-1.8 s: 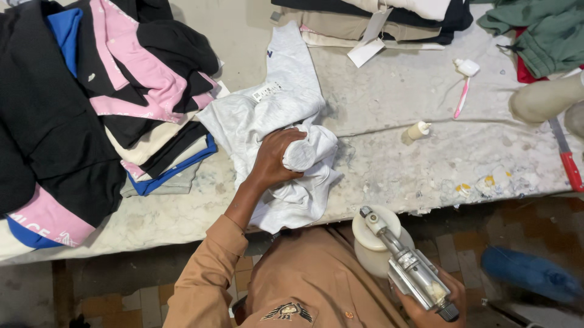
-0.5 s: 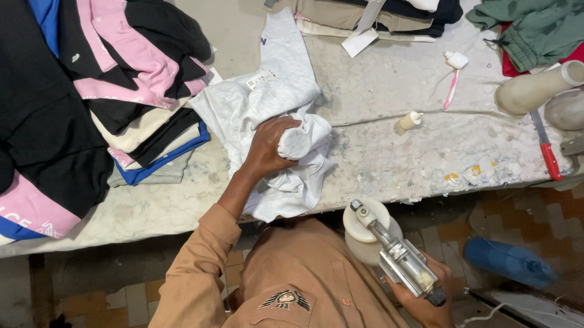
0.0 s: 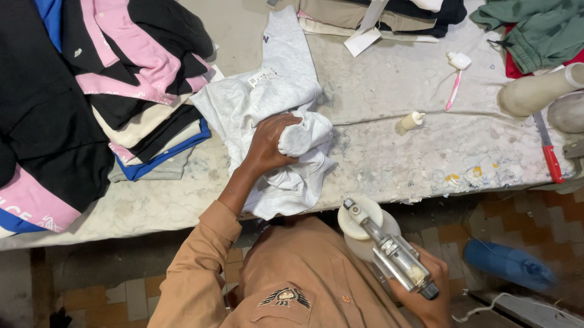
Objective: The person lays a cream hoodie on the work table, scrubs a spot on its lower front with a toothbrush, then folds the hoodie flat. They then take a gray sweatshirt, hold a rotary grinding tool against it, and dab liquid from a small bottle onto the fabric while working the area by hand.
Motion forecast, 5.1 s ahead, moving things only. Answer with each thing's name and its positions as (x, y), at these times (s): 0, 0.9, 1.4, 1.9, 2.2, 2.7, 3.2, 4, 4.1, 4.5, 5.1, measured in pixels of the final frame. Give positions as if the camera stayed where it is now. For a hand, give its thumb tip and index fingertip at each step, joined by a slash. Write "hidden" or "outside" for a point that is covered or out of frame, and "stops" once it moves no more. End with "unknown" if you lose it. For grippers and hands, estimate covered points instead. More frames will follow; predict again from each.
light gray sweatshirt: (269, 108) (266, 116) (264, 124) (265, 121) (261, 124) (266, 125) (265, 123) (263, 121) (261, 120) (269, 106) (261, 111)
metal spray gun with plastic tank: (388, 247) (499, 147) (490, 121) (493, 121) (493, 121) (493, 121) (493, 121) (493, 121) (493, 121) (493, 121) (481, 127)
small squeeze bottle with nozzle: (411, 121) (411, 121) (411, 121) (411, 121) (391, 120) (310, 153) (296, 147) (403, 130) (406, 134) stops
left hand: (297, 163)/(299, 122) (313, 163)/(277, 123) (300, 167)/(263, 143) (312, 167)/(262, 128) (309, 160)/(285, 133) (312, 165)/(296, 140) (317, 163)/(299, 139) (311, 164)/(293, 138) (307, 163)/(292, 136) (296, 145)/(288, 116) (297, 152)/(290, 121)
right hand: (386, 266)/(393, 245) (466, 163)/(492, 160) (467, 127)/(497, 129) (395, 129)/(422, 119) (384, 126)/(394, 115) (317, 164)/(316, 147) (314, 158)/(310, 141) (400, 133)/(415, 119) (400, 134)/(416, 122) (437, 161)/(462, 159) (462, 126)/(480, 124)

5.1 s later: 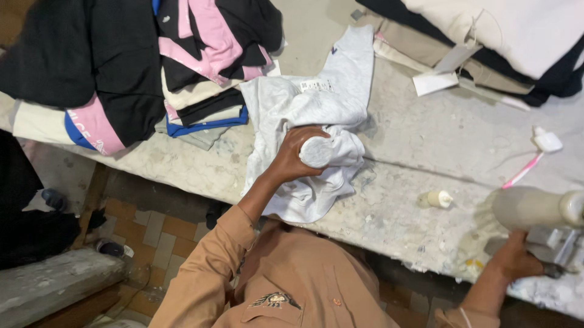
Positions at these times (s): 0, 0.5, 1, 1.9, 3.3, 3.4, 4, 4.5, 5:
light gray sweatshirt: (303, 120) (313, 120) (315, 118) (315, 121) stops
metal spray gun with plastic tank: (547, 230) (417, 308) (368, 300) (363, 303) (363, 301) (364, 299) (357, 281) (354, 268) (366, 278)
left hand: (322, 171)/(327, 139) (334, 185)/(344, 154) (333, 186)/(348, 158) stops
right hand: (525, 218)/(550, 225) outside/(422, 319) (356, 327)/(386, 305) outside/(379, 309) (355, 323)/(380, 303) (355, 321)/(380, 301) (350, 304)/(369, 286) (349, 292)/(366, 274) (356, 301)/(375, 285)

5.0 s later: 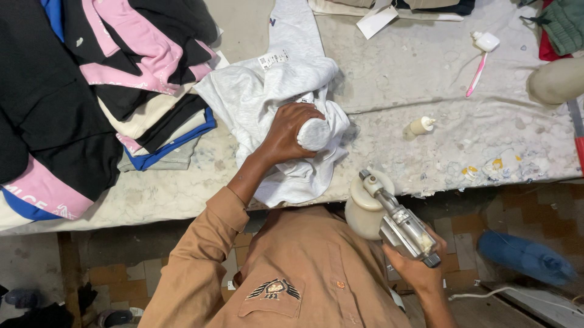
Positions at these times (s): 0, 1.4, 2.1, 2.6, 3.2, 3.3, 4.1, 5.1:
light gray sweatshirt: (278, 98) (280, 98) (279, 97) (280, 98) (279, 102) (277, 103) (277, 109) (274, 81)
metal spray gun with plastic tank: (390, 216) (405, 268) (412, 270) (472, 273) (501, 154) (497, 141) (497, 115) (497, 115)
left hand: (317, 155)/(322, 121) (316, 153)/(322, 118) (313, 152)/(321, 117) (303, 135)/(300, 103) (325, 141)/(317, 110) (326, 142)/(316, 110) (293, 204)/(278, 184) (218, 83)/(226, 81)
right hand: (385, 243)/(395, 222) (397, 290)/(410, 266) (401, 288)/(418, 268) (436, 278)/(442, 272) (477, 165)/(501, 160) (477, 154)/(499, 150) (400, 182)/(421, 167) (301, 143)/(338, 103)

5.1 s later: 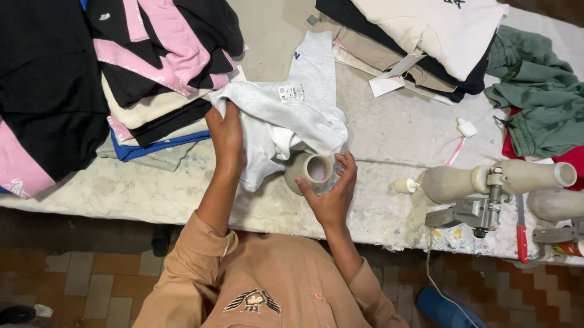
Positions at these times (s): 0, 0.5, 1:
light gray sweatshirt: (290, 114) (299, 147) (298, 145)
open beige plastic flask: (309, 172) (376, 208) (418, 217)
left hand: (237, 101)/(244, 100) (297, 237)/(308, 216) (308, 188)/(313, 172)
right hand: (301, 177)/(346, 152) (373, 210)/(419, 199) (419, 219)/(464, 222)

